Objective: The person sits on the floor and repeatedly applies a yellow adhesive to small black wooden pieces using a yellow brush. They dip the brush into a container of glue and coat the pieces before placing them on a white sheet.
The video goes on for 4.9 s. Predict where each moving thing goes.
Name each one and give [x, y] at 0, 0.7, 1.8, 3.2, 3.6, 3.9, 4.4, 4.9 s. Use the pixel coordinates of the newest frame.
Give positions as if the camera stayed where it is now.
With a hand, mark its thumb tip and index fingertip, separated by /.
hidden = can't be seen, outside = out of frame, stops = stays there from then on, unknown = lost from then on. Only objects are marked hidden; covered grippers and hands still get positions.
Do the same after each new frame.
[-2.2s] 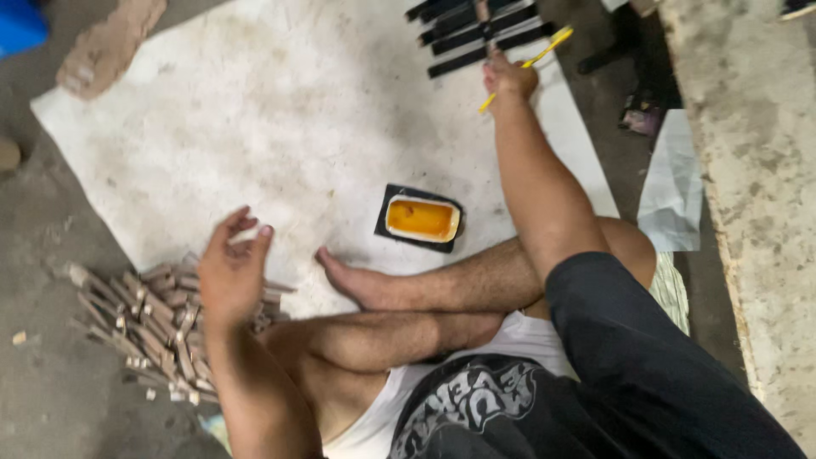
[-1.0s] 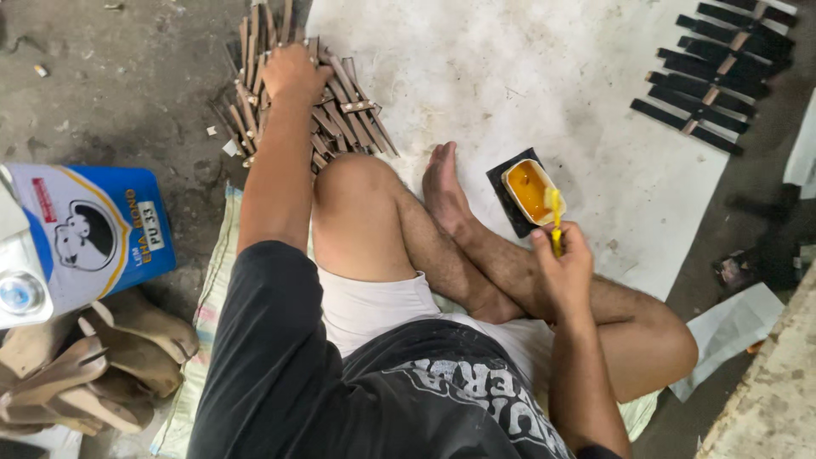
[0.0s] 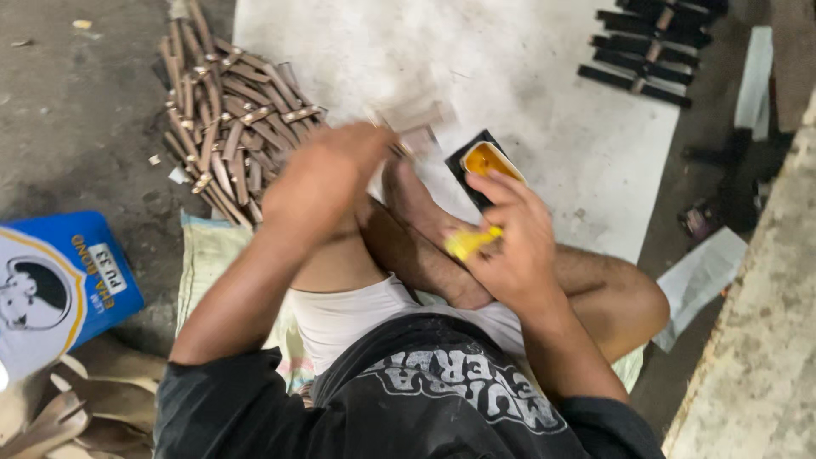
yellow toothbrush glue brush: [477, 240] [535, 237] [518, 233] [504, 242] [530, 262] [516, 257] [505, 263] [532, 249]
black and tan three-strip strap piece: [405, 128] [466, 241] [459, 273] [444, 286] [452, 281] [436, 271] [438, 276] [456, 249]
black and tan three-strip strap piece: [418, 138] [450, 185] stops
left hand: [370, 157]/[385, 137] [456, 230]/[459, 215] [470, 242]/[476, 223] [467, 267]/[461, 260] [474, 285]/[460, 262] [466, 261]/[448, 226] [466, 265]/[455, 230] [452, 225]/[464, 223]
right hand: [464, 232]/[495, 225] [496, 238]/[513, 245] [536, 250]/[536, 237] [519, 256]/[522, 246] [498, 275]/[507, 262] [527, 267]/[534, 254] [528, 270]/[531, 260] [488, 270]/[490, 255]

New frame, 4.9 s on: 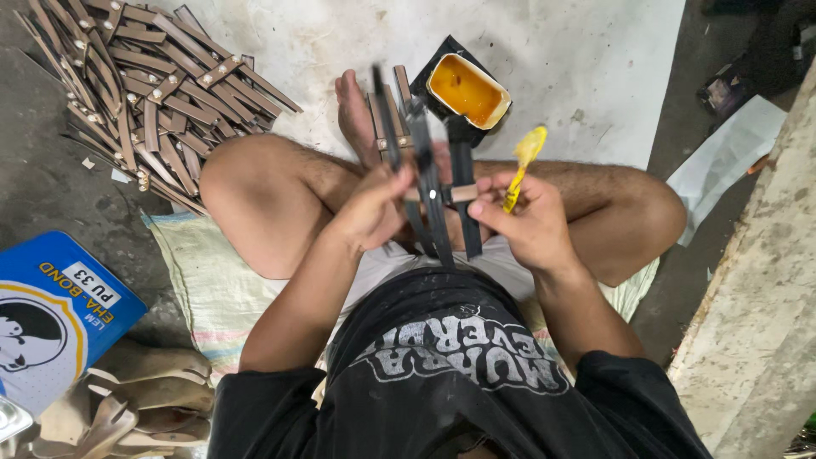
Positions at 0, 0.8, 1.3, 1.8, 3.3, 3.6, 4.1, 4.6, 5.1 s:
yellow toothbrush glue brush: [520, 175] [513, 145] [475, 193] [488, 235] [457, 209] [494, 229] [488, 195] [657, 23] outside
black and tan three-strip strap piece: [432, 194] [365, 110] [384, 120] [381, 114] [395, 104] [394, 101] [472, 186] outside outside
black and tan three-strip strap piece: [390, 133] [390, 133] [390, 133] [390, 133] [390, 133] [390, 133] [390, 133] [416, 138] [412, 149]
left hand: [418, 171]/[436, 160] [401, 146]/[395, 136] [416, 157]/[409, 149] [409, 154]/[410, 142] [419, 148]/[435, 129] [419, 150]/[433, 136] [449, 208]/[441, 177] [409, 114]/[381, 83] [383, 121]/[384, 100]
right hand: [473, 211]/[473, 191] [527, 143]/[524, 134] [498, 194]/[494, 186] [507, 228]/[497, 218] [483, 211]/[477, 203] [500, 231]/[495, 212] [493, 191]/[500, 176] outside outside

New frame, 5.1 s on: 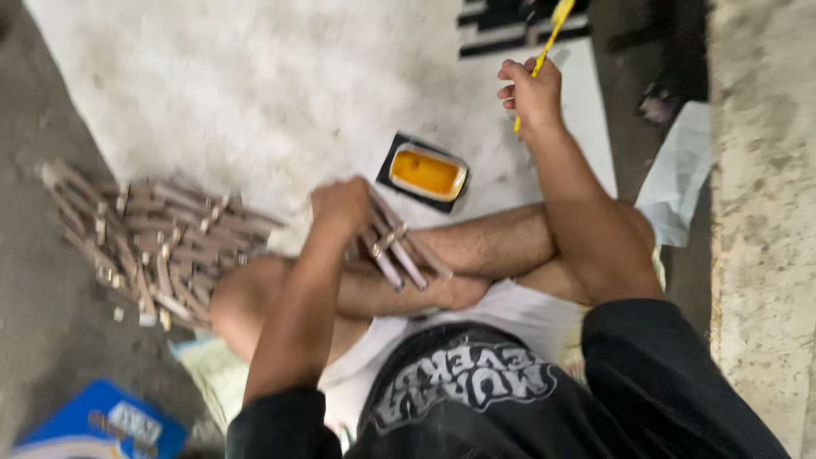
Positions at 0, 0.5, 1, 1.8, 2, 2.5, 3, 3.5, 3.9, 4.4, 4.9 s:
yellow toothbrush glue brush: [539, 64] [401, 196] [494, 185] [457, 177] [469, 186] [457, 190] [457, 171] [501, 199] [465, 195] [473, 191] [489, 183]
black and tan three-strip strap piece: [389, 238] [385, 282] [475, 282] [360, 298] [338, 328] [396, 323] [403, 322] [423, 285] [391, 307] [389, 310] [414, 298]
left hand: [362, 215]/[359, 196] [362, 232]/[351, 201] [388, 196]/[373, 171] [329, 170]/[351, 165] [334, 198]/[347, 193] [412, 214]/[408, 185] [412, 219]/[417, 194] [433, 218]/[428, 205] [417, 218]/[414, 202] [411, 211]/[410, 195] [435, 220]/[425, 198]
right hand: [504, 63]/[519, 65] [401, 232]/[414, 217] [449, 201]/[480, 203] [457, 175]/[451, 170] [478, 198]/[473, 188] [470, 195]/[467, 189] [470, 188]/[468, 178] [452, 209]/[458, 202] [474, 197]/[472, 187] [476, 195]/[473, 188] [455, 213]/[461, 198]

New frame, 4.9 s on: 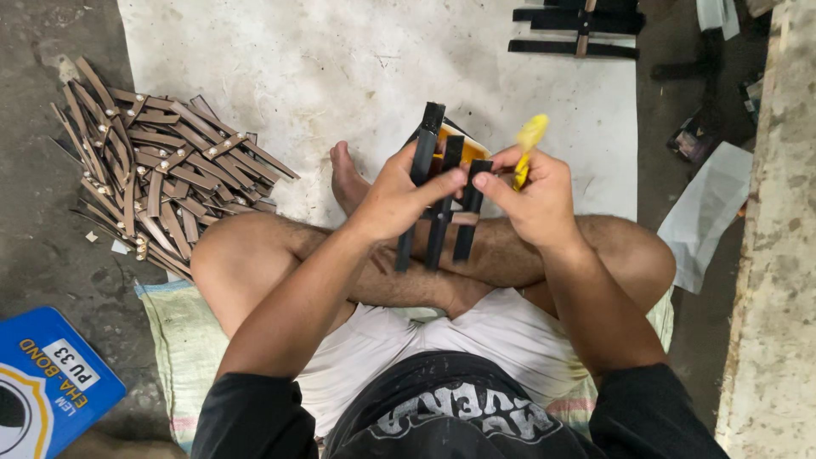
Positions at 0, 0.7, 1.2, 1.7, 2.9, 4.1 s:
yellow toothbrush glue brush: [524, 156] [481, 162] [506, 155] [515, 125] [470, 162] [501, 126]
black and tan three-strip strap piece: [441, 212] [409, 214] [413, 205] [446, 124] [387, 97] [424, 57]
left hand: [462, 178]/[455, 157] [450, 187]/[423, 140] [445, 171]/[416, 127] [461, 160]/[468, 146] [415, 135]/[409, 116] [445, 117]/[430, 81]
right hand: [481, 182]/[490, 169] [502, 162]/[504, 155] [487, 172]/[489, 159] [488, 150]/[492, 142] [492, 166]/[490, 157] [476, 146]/[479, 133]

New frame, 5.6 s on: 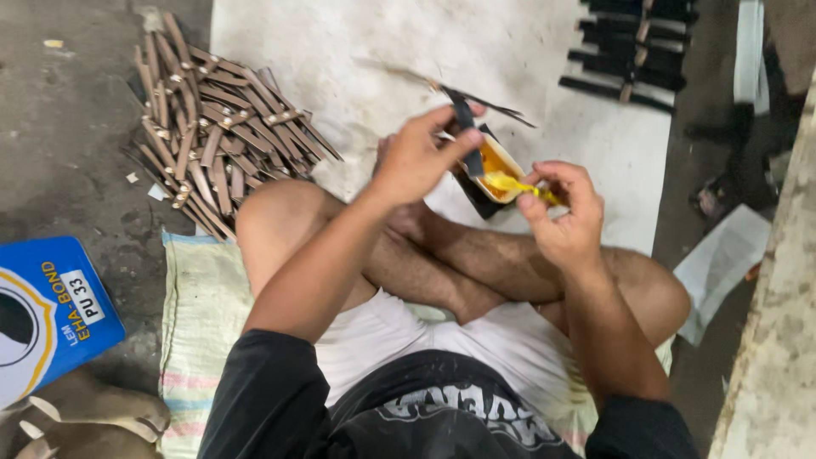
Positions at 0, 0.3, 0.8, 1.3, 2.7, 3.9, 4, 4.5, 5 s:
yellow toothbrush glue brush: [527, 189] [506, 178] [532, 223] [489, 206] [663, 122] [568, 121] [570, 122] [557, 125] [584, 133]
black and tan three-strip strap piece: [462, 108] [462, 92] [459, 118] [472, 218] [623, 112] stops
black and tan three-strip strap piece: hidden hidden hidden hidden hidden [153, 92] [148, 88] [74, 74] [498, 23]
left hand: [478, 141]/[481, 116] [474, 142]/[481, 122] [464, 155]/[469, 144] [450, 217]/[467, 207] [321, 66]/[288, 32] [154, 94]/[151, 92] [152, 88]/[140, 86] [51, 98]/[45, 95] [460, 77]/[458, 67]
right hand: [527, 193]/[538, 176] [520, 183]/[525, 176] [523, 227]/[526, 213] [502, 206]/[494, 189] [618, 113]/[641, 132] [543, 145]/[563, 150] [541, 141]/[564, 147] [532, 141]/[556, 150] [577, 126]/[567, 135]

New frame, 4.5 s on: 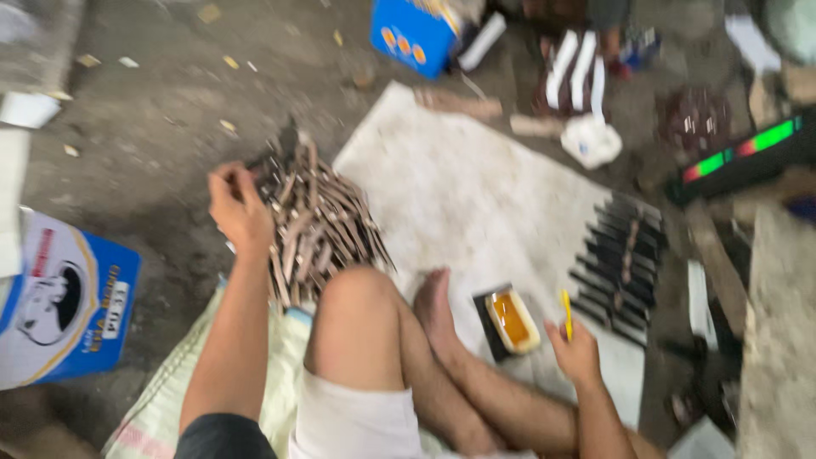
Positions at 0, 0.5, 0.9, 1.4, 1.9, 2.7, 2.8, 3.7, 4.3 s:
yellow toothbrush glue brush: [567, 316] [598, 326] [641, 329] [553, 326] [534, 340] [566, 328] [568, 332] [583, 340] [570, 339]
black and tan three-strip strap piece: [268, 163] [567, 237] [585, 314] [492, 290] [507, 313] [510, 354] [504, 348] [506, 343] [498, 346]
left hand: [244, 171]/[240, 167] [536, 257]/[534, 251] [545, 350]/[546, 327] [499, 255]/[503, 259] [513, 280]/[515, 277] [529, 318]/[531, 303] [526, 313]/[529, 301] [531, 330]/[525, 324] [525, 330]/[520, 319]
right hand: [546, 322]/[563, 336] [594, 319]/[585, 324] [586, 322]/[607, 331] [555, 340]/[562, 334] [545, 358]/[542, 351] [575, 340]/[580, 332] [575, 344]/[580, 335] [577, 350]/[586, 341] [576, 347]/[578, 339]

